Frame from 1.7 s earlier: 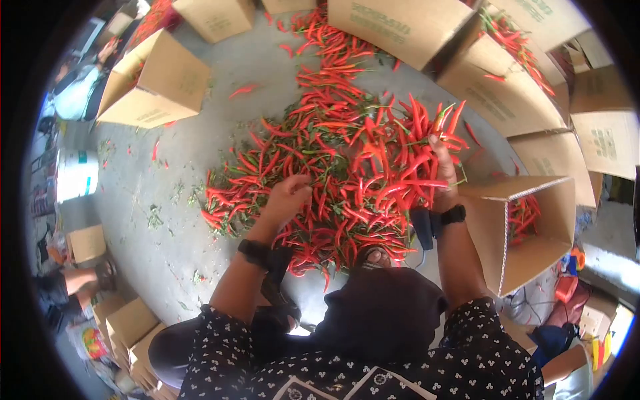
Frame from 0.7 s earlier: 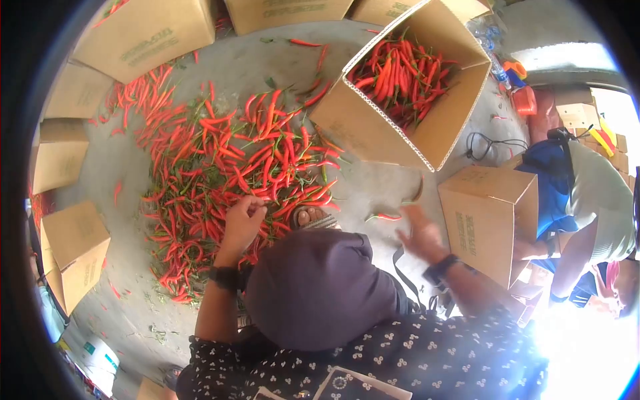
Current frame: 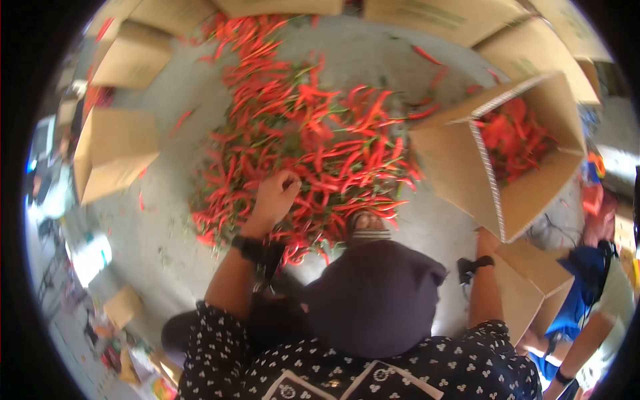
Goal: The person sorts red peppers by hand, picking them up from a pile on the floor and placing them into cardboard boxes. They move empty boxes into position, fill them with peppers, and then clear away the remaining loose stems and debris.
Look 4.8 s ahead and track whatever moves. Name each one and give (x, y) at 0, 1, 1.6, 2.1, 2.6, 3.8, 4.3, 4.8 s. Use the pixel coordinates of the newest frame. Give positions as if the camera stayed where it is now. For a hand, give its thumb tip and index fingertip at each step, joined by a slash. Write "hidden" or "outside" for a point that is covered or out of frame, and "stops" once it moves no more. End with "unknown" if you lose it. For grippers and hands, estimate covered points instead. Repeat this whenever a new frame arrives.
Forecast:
bunch of red peppers: hidden hidden hidden hidden (309, 151) (313, 140) (307, 142) (295, 117)
left hand: (296, 183)/(293, 179) (292, 194)/(271, 167) (309, 202)/(266, 168) (322, 198)/(271, 174) (305, 183)/(265, 148) (299, 158)/(292, 140) (295, 140)/(303, 129) (279, 132)/(282, 100)
right hand: (485, 226)/(484, 229) (358, 125)/(362, 106) (322, 181)/(325, 139) (336, 194)/(330, 149) (328, 147)/(315, 109) (332, 133)/(327, 113) (296, 179)/(295, 123) (280, 154)/(278, 110)

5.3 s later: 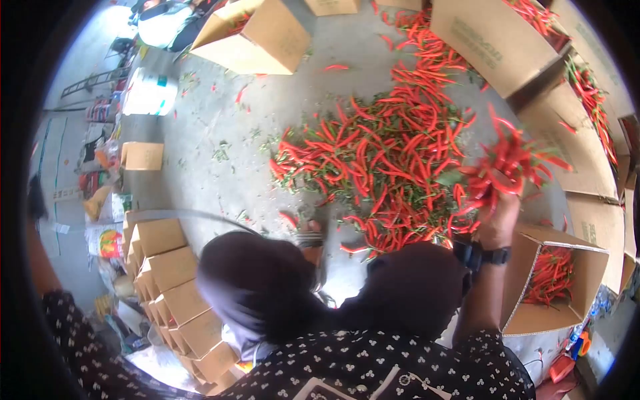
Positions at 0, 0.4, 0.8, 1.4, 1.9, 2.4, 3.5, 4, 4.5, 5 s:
bunch of red peppers: (505, 168) (603, 240) (556, 278) hidden hidden hidden hidden hidden hidden hidden
bunch of red peppers: hidden hidden hidden hidden hidden hidden hidden (410, 147) (413, 136) (401, 119)
right hand: (497, 172)/(495, 153) (597, 239)/(598, 214) (556, 301)/(583, 285) (429, 240)/(439, 211) (438, 227)/(436, 206) (510, 189)/(516, 174) (449, 175)/(462, 164) (405, 173)/(423, 138) (418, 157)/(434, 131) (387, 127)/(410, 112)

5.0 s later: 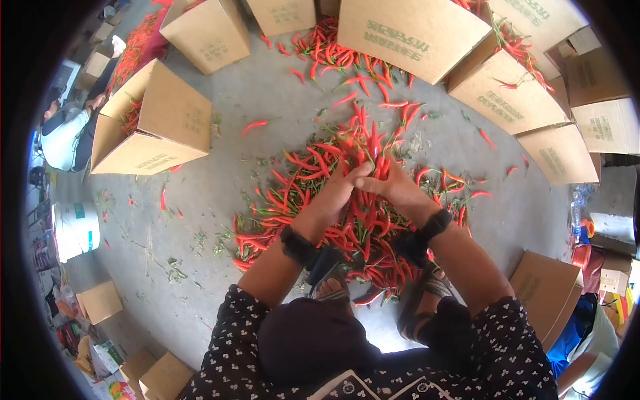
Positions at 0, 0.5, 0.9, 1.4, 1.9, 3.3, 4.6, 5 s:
bunch of red peppers: (367, 160) (401, 169) (441, 169) (595, 285) (558, 316) hidden hidden hidden
single red pepper: (511, 171) (511, 171) (511, 171) (511, 171) (511, 171) (478, 143) hidden hidden
left hand: (366, 166)/(371, 159) (385, 154)/(411, 165) (416, 144)/(432, 153) (390, 289)/(402, 283) (381, 276)/(388, 272) (390, 247)/(384, 242) (372, 228)/(373, 222) (376, 231)/(381, 221)
right hand: (361, 177)/(367, 147) (385, 192)/(384, 165) (436, 173)/(430, 156) (601, 277)/(595, 265) (566, 309)/(568, 305) (481, 148)/(479, 139) (438, 259)/(436, 249) (441, 259)/(438, 252)

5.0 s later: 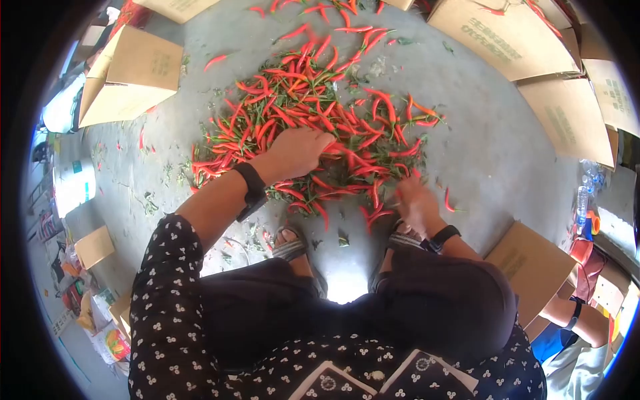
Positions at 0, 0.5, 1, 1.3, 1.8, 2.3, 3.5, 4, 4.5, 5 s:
bunch of red peppers: hidden hidden (377, 183) (373, 177) (385, 192) (413, 164) (594, 307) hidden hidden hidden
bunch of red peppers: hidden hidden hidden hidden hidden hidden hidden (406, 212) (406, 212) (438, 149)
left hand: (315, 156)/(321, 147) (352, 200)/(357, 191) (337, 200)/(333, 194) (374, 184)/(371, 184) (380, 200)/(380, 197) (408, 188)/(409, 155) (340, 221)/(357, 213) (346, 211)/(348, 206) (385, 216)/(386, 206) (377, 190)/(376, 182)
right hand: (400, 203)/(398, 194) (412, 208)/(422, 195) (411, 214)/(412, 203) (422, 209)/(424, 203) (395, 191)/(394, 189) (400, 172)/(395, 166) (586, 300)/(587, 293) (570, 284)/(586, 274) (419, 215)/(416, 203) (450, 163)/(447, 154)

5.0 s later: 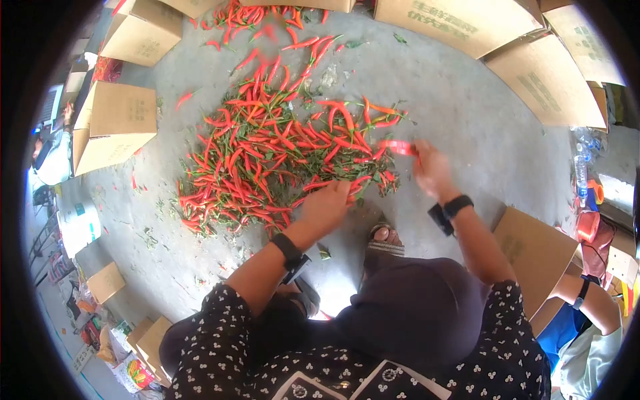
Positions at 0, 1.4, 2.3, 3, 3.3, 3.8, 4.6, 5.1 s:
bunch of red peppers: (400, 148) (370, 91) (359, 134) (395, 135) (459, 168) (573, 300) hidden hidden
left hand: (344, 200)/(343, 193) (331, 110)/(319, 101) (317, 137)/(323, 128) (394, 154)/(392, 135) (410, 168)/(414, 143) (375, 137)/(367, 133) (324, 211)/(318, 203) (301, 202)/(303, 192)
right hand: (418, 159)/(412, 150) (374, 101)/(377, 93) (386, 136)/(379, 132) (390, 148)/(385, 135) (456, 162)/(451, 157) (578, 294)/(576, 291) (344, 203)/(340, 199) (348, 168)/(338, 160)

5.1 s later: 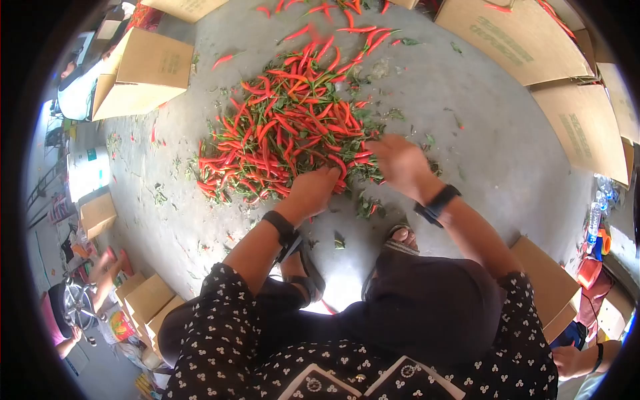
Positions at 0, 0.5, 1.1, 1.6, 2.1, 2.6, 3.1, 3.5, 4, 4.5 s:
bunch of red peppers: hidden (441, 141) (412, 169) (426, 156) (357, 169) (363, 164) (342, 156) (348, 200) (384, 156) (541, 201)
left hand: (328, 188)/(332, 177) (338, 156)/(343, 148) (340, 126)/(332, 124) (374, 145)/(372, 144) (311, 184)/(315, 176) (288, 185)/(288, 177) (301, 207)/(293, 202) (333, 206)/(327, 195) (352, 148)/(368, 133) (355, 150)/(361, 137)
right hand: (384, 164)/(377, 154) (440, 148)/(436, 143) (415, 177)/(416, 175) (407, 158)/(404, 154) (362, 181)/(357, 174) (368, 175)/(362, 167) (349, 169)/(354, 160) (346, 208)/(343, 205) (365, 144)/(364, 145) (536, 183)/(534, 180)

